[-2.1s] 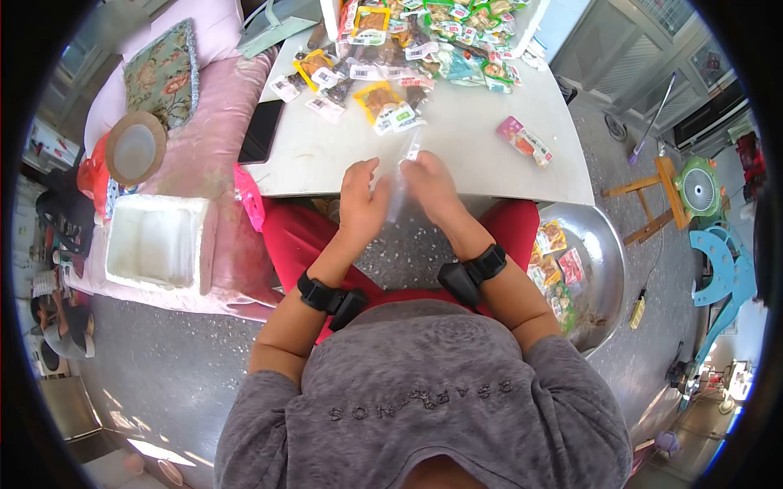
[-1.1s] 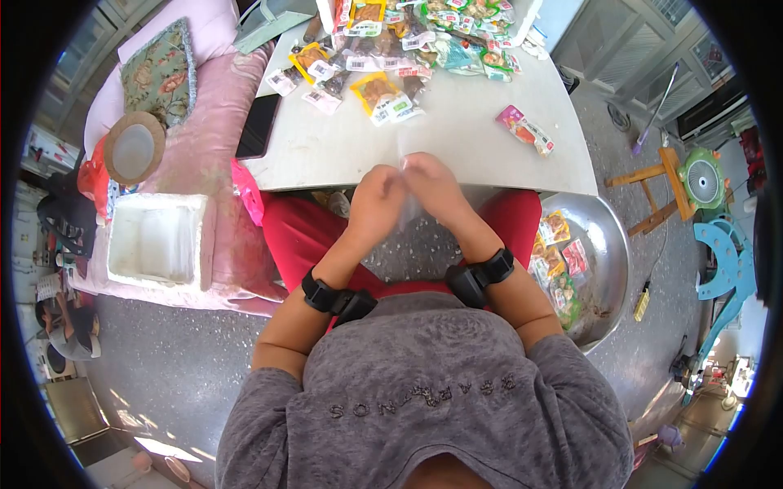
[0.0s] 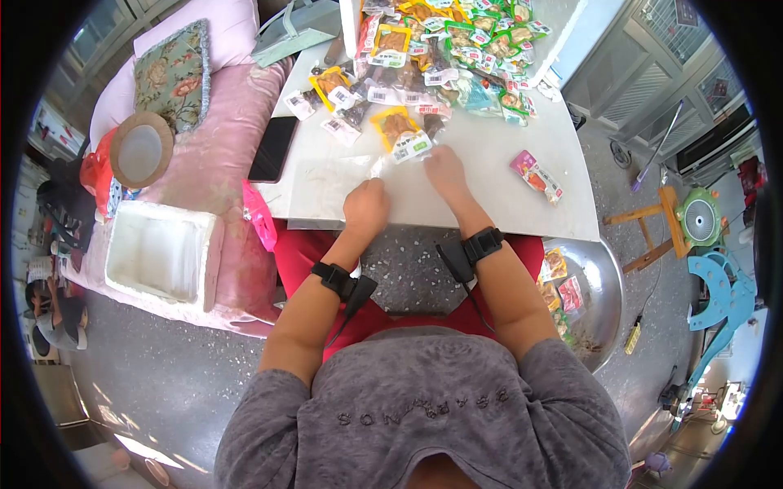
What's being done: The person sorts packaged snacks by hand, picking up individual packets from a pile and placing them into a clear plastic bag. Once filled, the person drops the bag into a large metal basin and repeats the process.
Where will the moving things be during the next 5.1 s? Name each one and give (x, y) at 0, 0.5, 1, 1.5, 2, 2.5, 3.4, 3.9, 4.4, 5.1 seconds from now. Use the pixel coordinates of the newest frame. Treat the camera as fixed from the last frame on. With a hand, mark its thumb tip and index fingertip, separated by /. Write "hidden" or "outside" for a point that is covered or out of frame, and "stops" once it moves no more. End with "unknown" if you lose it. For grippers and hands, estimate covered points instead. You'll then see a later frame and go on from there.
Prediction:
clear plastic bag: (336, 186) (333, 188) (334, 187) (337, 189) (356, 194) (355, 193) (368, 193) (370, 194) (362, 180) (336, 182)
dark snack packet with red and white label: (432, 122) (432, 129) (436, 160) (433, 180) (455, 204) (451, 192) (433, 203) (385, 189) (376, 168) (353, 158)
left hand: (381, 191)/(379, 188) (381, 191)/(380, 190) (383, 191)/(380, 190) (387, 191)/(383, 192) (392, 192)/(386, 192) (396, 196)/(391, 196) (409, 195)/(406, 193) (422, 205)/(420, 202) (408, 199)/(406, 196) (408, 203)/(406, 191)
right hand: (428, 159)/(435, 152) (438, 153)/(447, 146) (459, 148)/(475, 140) (443, 164)/(457, 157) (489, 190)/(482, 188) (483, 181)/(478, 181) (460, 203)/(454, 199) (424, 198)/(419, 202) (418, 194)/(414, 191) (338, 123)/(347, 114)

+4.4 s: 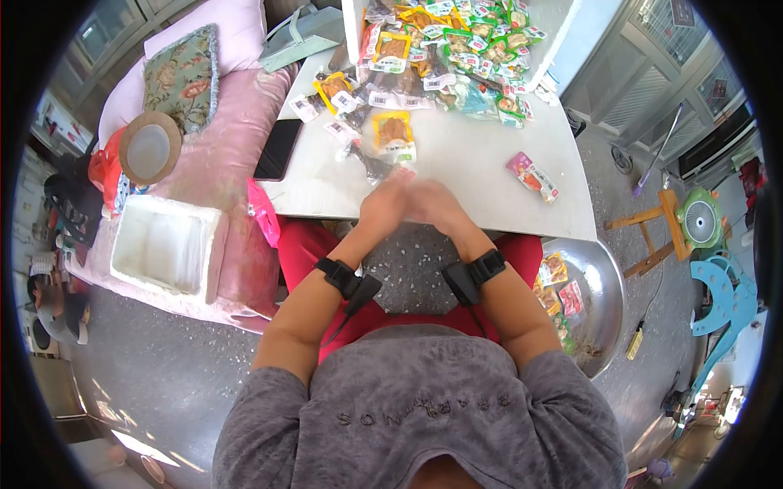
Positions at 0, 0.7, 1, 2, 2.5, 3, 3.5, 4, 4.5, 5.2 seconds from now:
clear plastic bag: (361, 177) (337, 180) (339, 181) (374, 183) (378, 188) (372, 189) (366, 177) (368, 171) (368, 173) (374, 180)
dark snack packet with red and white label: (374, 166) (353, 157) (360, 160) (380, 172) (385, 176) (384, 176) (377, 168) (379, 163) (380, 166) (386, 170)
dark snack packet with red and white label: (352, 120) hidden hidden (478, 201) (452, 211) (375, 192) (362, 183) (363, 179) (360, 181) (368, 185)
dark snack packet with red and white label: hidden hidden hidden (416, 91) (416, 91) (416, 91) (416, 91) (408, 87) (428, 94) (485, 202)
left hand: (404, 195)/(403, 193) (405, 200)/(403, 189) (403, 202)/(403, 194) (420, 182)/(421, 179) (433, 196)/(429, 194) (433, 197)/(429, 197) (415, 202)/(413, 202) (417, 204)/(414, 203) (416, 203)/(412, 203) (421, 186)/(422, 181)
right hand: (415, 191)/(411, 189) (340, 125)/(348, 116) (345, 119)/(348, 117) (518, 206)/(510, 198) (479, 209)/(469, 202) (419, 201)/(413, 200) (459, 160)/(457, 162) (424, 104)/(423, 100) (448, 107)/(447, 106) (520, 209)/(516, 204)

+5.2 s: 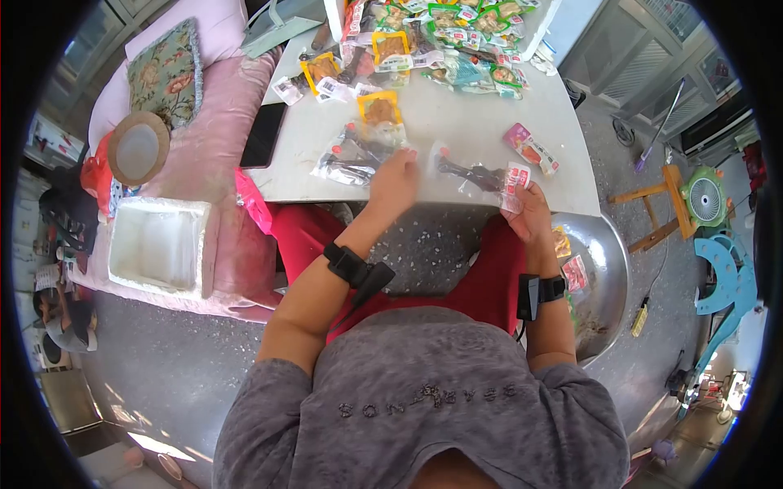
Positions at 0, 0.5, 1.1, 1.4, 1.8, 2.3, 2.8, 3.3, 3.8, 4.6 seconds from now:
clear plastic bag: (361, 159) (363, 160) (370, 164) (373, 168) (369, 171) (399, 177) (398, 162) (418, 151) (435, 172) (421, 181)
dark snack packet with red and white label: (480, 177) (460, 190) (397, 159) (392, 156) (398, 155) (405, 154) (411, 152) (422, 150) (434, 178) (425, 183)
left hand: (410, 163)/(412, 158) (417, 174)/(414, 167) (434, 172)/(429, 162) (432, 173)/(429, 165) (427, 159)/(426, 146) (431, 158)/(423, 163) (433, 127)/(430, 129) (385, 99)/(389, 97) (396, 150)/(398, 146) (398, 128)/(406, 131)
right hand: (518, 184)/(514, 178) (490, 196)/(487, 191) (427, 165)/(415, 162) (426, 164)/(417, 164) (444, 188)/(441, 190) (410, 205)/(409, 209) (431, 199)/(430, 199) (486, 157)/(486, 154) (494, 149)/(491, 153) (476, 162)/(477, 157)

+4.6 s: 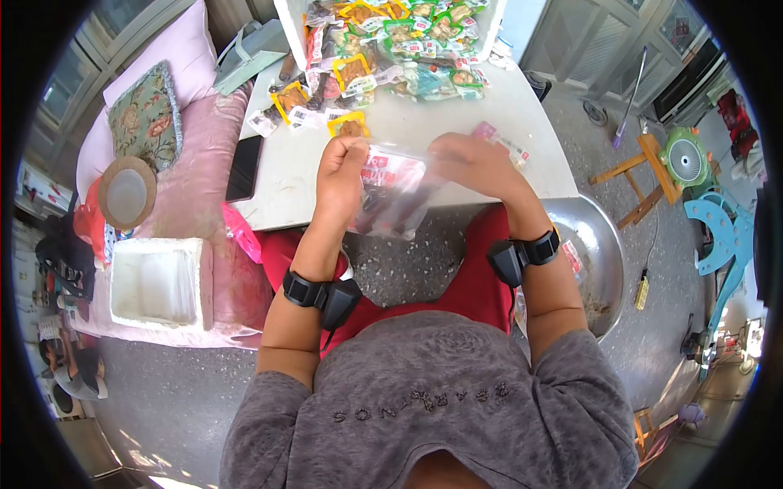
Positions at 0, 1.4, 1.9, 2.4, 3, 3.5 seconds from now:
clear plastic bag: (394, 191) (591, 293) (569, 287) (594, 290) (584, 291) (584, 291)
dark snack packet with red and white label: (391, 189) (597, 288) (576, 281) (604, 284) (595, 288) hidden
left hand: (360, 143)/(368, 145) (384, 180)/(382, 172) (397, 186)/(398, 178) (396, 185)/(395, 179) (397, 185)/(397, 178) (384, 186)/(383, 179)
right hand: (436, 162)/(437, 158) (605, 288)/(606, 292) (573, 284)/(574, 288) (605, 293)/(602, 294) (577, 298)/(577, 297) (530, 228)/(531, 224)

